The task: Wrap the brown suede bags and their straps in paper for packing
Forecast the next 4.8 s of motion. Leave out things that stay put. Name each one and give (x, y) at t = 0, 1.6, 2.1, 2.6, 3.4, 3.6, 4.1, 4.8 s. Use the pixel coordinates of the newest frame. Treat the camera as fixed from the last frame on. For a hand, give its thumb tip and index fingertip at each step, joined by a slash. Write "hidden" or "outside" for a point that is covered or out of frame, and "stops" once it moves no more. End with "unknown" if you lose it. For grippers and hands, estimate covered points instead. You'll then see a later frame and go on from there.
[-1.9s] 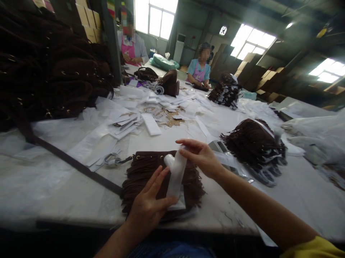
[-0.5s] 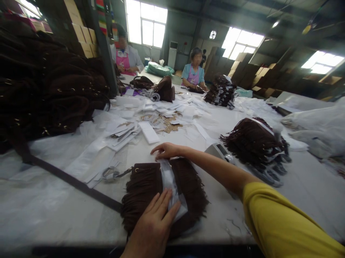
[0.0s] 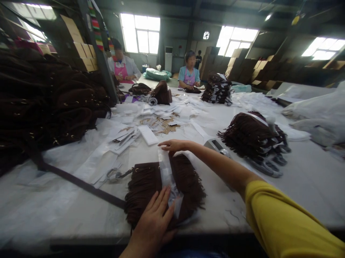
brown fringed suede bag: (163, 192) (161, 190) (158, 182) (158, 173) (160, 174) stops
white paper strip: (165, 171) (162, 173) (156, 168) (158, 165) (164, 164) (164, 164) (164, 167) (163, 171)
left hand: (172, 224)/(177, 200) (176, 220)/(176, 203) (168, 206)/(168, 190) (164, 185)/(161, 168) (172, 195)/(173, 180) (172, 196)/(171, 178) (171, 196)/(170, 177) (165, 207)/(175, 193)
right hand: (162, 149)/(158, 147) (157, 158)/(155, 159) unknown

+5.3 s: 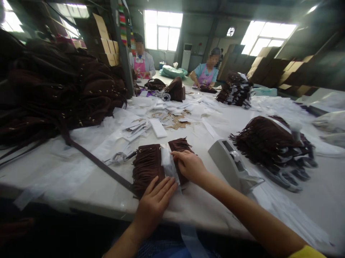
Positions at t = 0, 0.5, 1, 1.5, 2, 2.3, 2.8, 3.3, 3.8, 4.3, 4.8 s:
brown fringed suede bag: (162, 166) (163, 167) (167, 167) (168, 168) (169, 170) (169, 170) (168, 171) (163, 170) (161, 169) (163, 168) (165, 170)
white paper strip: (168, 162) (168, 163) (170, 165) (174, 173) (174, 172) (174, 172) (174, 175) (172, 172) (171, 169) stops
left hand: (167, 194)/(179, 185) (168, 198)/(178, 188) (168, 197)/(177, 186) (170, 197)/(178, 184) (174, 196)/(179, 182) (170, 194)/(178, 184) (170, 202)/(177, 193) (167, 199)/(172, 191) (167, 198)/(172, 186) (173, 185)/(174, 176) (172, 183)/(173, 175)
right hand: (179, 160)/(170, 153) (181, 165)/(168, 160) (204, 244)/(185, 231) (199, 256)/(189, 250) outside outside outside (178, 167)/(168, 167) (169, 160)/(174, 163) (170, 156)/(173, 157) (168, 155)/(170, 142)

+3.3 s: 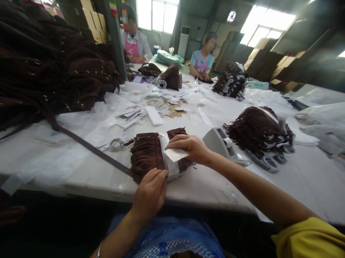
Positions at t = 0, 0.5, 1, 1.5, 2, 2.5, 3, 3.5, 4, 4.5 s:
piece of clear tape: hidden hidden hidden hidden hidden hidden (253, 154) (248, 173) (195, 146) (162, 138)
left hand: (164, 180)/(169, 173) (165, 179)/(169, 169) (170, 168)/(171, 160) (169, 167)/(170, 159) (169, 166)/(173, 147) (169, 165)/(172, 150) (169, 164)/(171, 151) (169, 166)/(172, 151) (170, 166)/(174, 152) (170, 169)/(175, 151)
right hand: (175, 150)/(166, 150) (166, 145)/(171, 149) (167, 142)/(170, 143) (165, 141)/(167, 129) (164, 140)/(165, 129) (239, 144)/(237, 144) (261, 155)/(254, 157) (251, 172)/(248, 174) (197, 147)/(195, 149) (161, 138)/(163, 137)

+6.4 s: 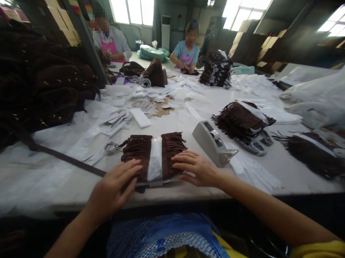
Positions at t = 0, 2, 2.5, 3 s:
left hand: (130, 182)/(136, 170) (119, 164)/(126, 160) unknown

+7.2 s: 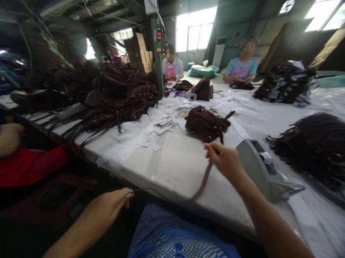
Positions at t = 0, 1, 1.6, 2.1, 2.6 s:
translucent white paper strip: hidden hidden (125, 148) (121, 146) (163, 165)
left hand: (131, 193)/(129, 203) (133, 176)/(136, 179) (126, 155)/(122, 154) (122, 143)/(123, 145) (163, 166)/(164, 173)
right hand: (204, 148)/(204, 152) (169, 164)/(165, 163) (165, 171)/(163, 174) (166, 167)/(165, 174) (167, 157)/(164, 164)

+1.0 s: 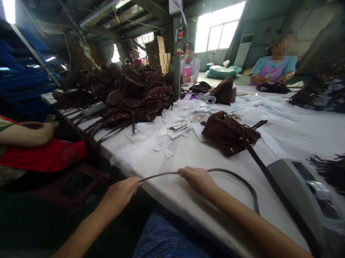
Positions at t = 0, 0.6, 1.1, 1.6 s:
translucent white paper strip: hidden (136, 149) (132, 148) (174, 175)
left hand: (142, 183)/(144, 186) (137, 157)/(133, 156) (134, 145)/(134, 147) (174, 177)/(174, 184)
right hand: (181, 175)/(176, 172) (176, 184)/(173, 186) (177, 179)/(176, 187) (180, 168)/(175, 175)

